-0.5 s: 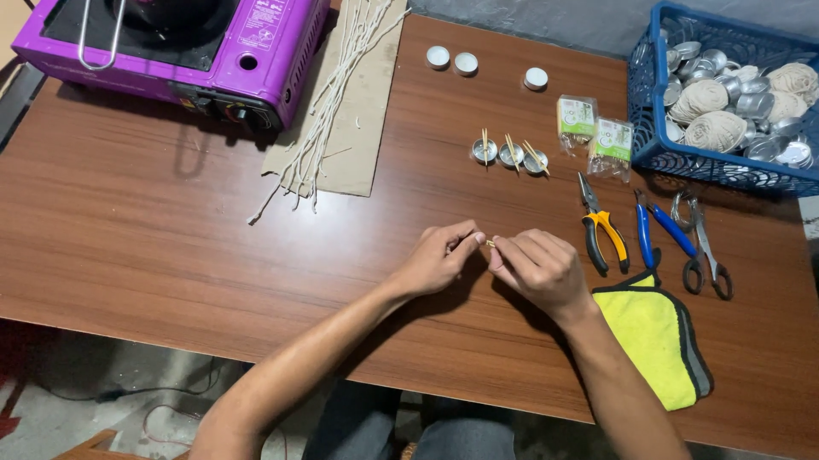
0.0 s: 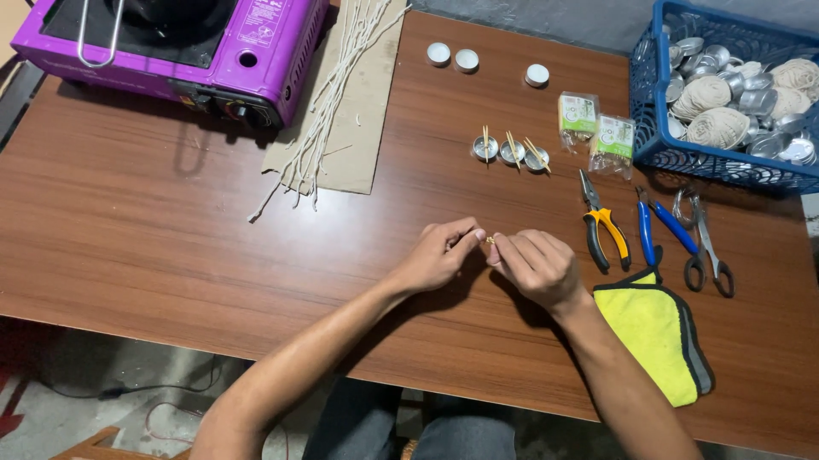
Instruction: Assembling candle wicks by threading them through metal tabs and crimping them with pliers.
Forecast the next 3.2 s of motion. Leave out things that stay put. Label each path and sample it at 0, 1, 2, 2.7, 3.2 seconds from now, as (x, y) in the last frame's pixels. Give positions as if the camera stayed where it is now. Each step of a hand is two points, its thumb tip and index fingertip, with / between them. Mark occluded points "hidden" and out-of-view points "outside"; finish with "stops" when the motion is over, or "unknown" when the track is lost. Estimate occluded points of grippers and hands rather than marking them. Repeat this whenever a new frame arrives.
yellow and black needle-nose pliers: (599, 217) (597, 219) (532, 285) (506, 284) (506, 284)
left hand: (481, 234)/(478, 251) (473, 222)/(473, 236) (475, 230)/(467, 249) stops
right hand: (494, 246)/(497, 240) (591, 220)/(627, 228) (556, 304)/(537, 327) (526, 302)/(515, 324) (519, 301)/(510, 325)

